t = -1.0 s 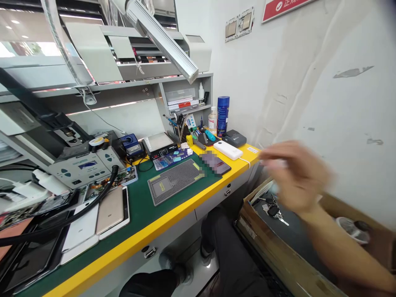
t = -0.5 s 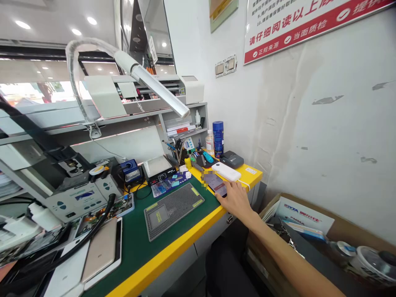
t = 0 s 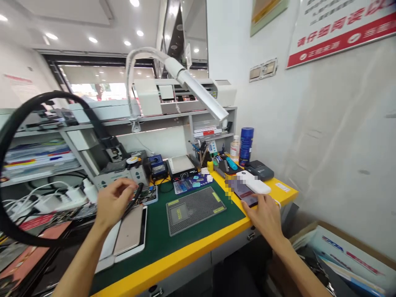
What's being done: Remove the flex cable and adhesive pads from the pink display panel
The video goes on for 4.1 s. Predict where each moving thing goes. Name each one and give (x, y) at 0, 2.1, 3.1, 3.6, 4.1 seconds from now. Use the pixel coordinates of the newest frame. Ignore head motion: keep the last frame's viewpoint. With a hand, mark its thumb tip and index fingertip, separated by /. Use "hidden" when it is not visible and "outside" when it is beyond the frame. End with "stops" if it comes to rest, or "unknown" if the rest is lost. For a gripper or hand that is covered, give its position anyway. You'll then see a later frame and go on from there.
pink display panel with flex cable: (30, 257) (30, 257) (30, 257) (30, 257) (35, 248)
left hand: (133, 187)/(134, 189) (149, 199)/(148, 200) (33, 261)/(19, 269) unknown
right hand: (244, 198)/(253, 196) (172, 192)/(175, 190) (173, 190)/(176, 189) (173, 190)/(178, 191) (173, 188)/(181, 191)

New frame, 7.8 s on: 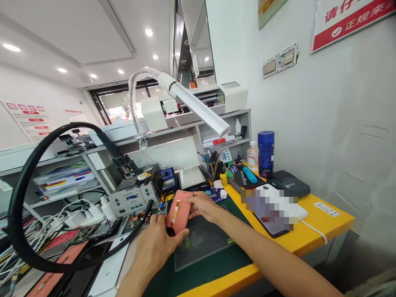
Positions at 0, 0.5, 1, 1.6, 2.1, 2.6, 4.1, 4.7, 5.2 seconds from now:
pink display panel with flex cable: (179, 212) (189, 214) (186, 217) (183, 216) (182, 214) stops
left hand: (182, 225)/(171, 223) (189, 209)/(190, 208) (185, 212)/(188, 212) (183, 212)/(186, 212) (182, 211)/(185, 211) (183, 210)/(185, 211) (179, 208)/(184, 205) (181, 212)/(186, 213) (181, 210)/(186, 211)
right hand: (181, 197)/(180, 199) (184, 192)/(184, 194) (181, 197)/(181, 199) (176, 208)/(179, 206) (177, 213)/(178, 207) (181, 215)/(178, 206) (181, 203)/(182, 187) (178, 201)/(180, 194) (174, 207)/(178, 201)

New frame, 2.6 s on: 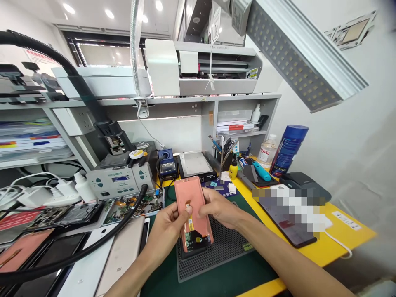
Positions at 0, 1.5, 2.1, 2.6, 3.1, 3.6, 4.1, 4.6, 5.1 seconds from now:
pink display panel with flex cable: (194, 214) (194, 209) (196, 212) (194, 212) (194, 211) (196, 209) (194, 226) (190, 227) (189, 224)
left hand: (197, 210)/(197, 209) (192, 207)/(192, 200) (194, 211)/(198, 211) (194, 209)/(198, 209) (194, 209)/(196, 203) (192, 214)/(193, 211) (173, 200)/(178, 196) (171, 201)/(174, 211) (172, 203)/(175, 213)
right hand: (194, 216)/(189, 203) (193, 200)/(193, 177) (189, 196)/(190, 185) (186, 204)/(187, 195) (189, 200)/(187, 198) (193, 191)/(197, 201) (188, 205)/(190, 216) (188, 212)/(192, 226) (189, 215)/(184, 222)

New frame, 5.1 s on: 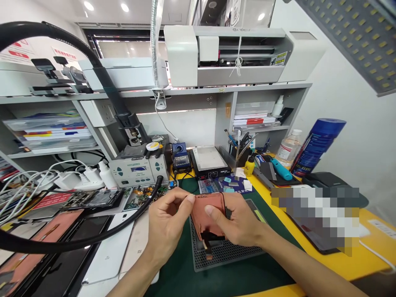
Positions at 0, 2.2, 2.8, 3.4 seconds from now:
left hand: (192, 195)/(194, 205) (193, 198)/(197, 207) (196, 196)/(199, 196) (188, 186)/(189, 194)
right hand: (208, 208)/(202, 215) (207, 206)/(203, 212) (207, 207)/(213, 219) (207, 208)/(210, 218)

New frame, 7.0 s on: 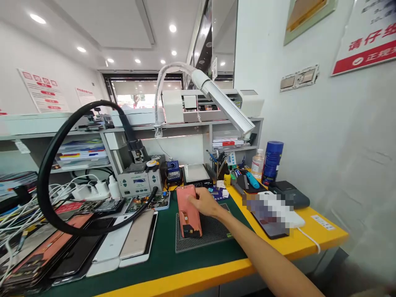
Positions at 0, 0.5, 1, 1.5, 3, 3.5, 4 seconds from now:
pink display panel with flex cable: (189, 211) (189, 212) (186, 215) (187, 213) (183, 199) stops
right hand: (183, 199)/(184, 197) (183, 198)/(183, 195) (182, 196)/(181, 198) (184, 194)/(184, 200) (192, 188)/(192, 194) stops

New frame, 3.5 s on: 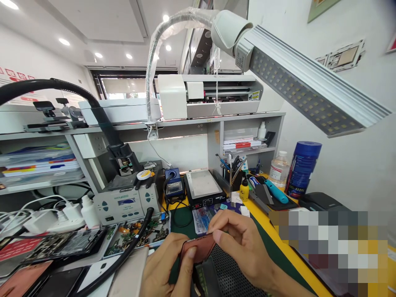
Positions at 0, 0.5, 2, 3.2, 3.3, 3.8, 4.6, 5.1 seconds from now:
right hand: (212, 230)/(216, 241) (215, 230)/(213, 241) (203, 220)/(208, 228) (207, 220)/(209, 229) (207, 221)/(209, 229) (209, 218)/(208, 226) (203, 221)/(209, 232) (206, 217)/(208, 232)

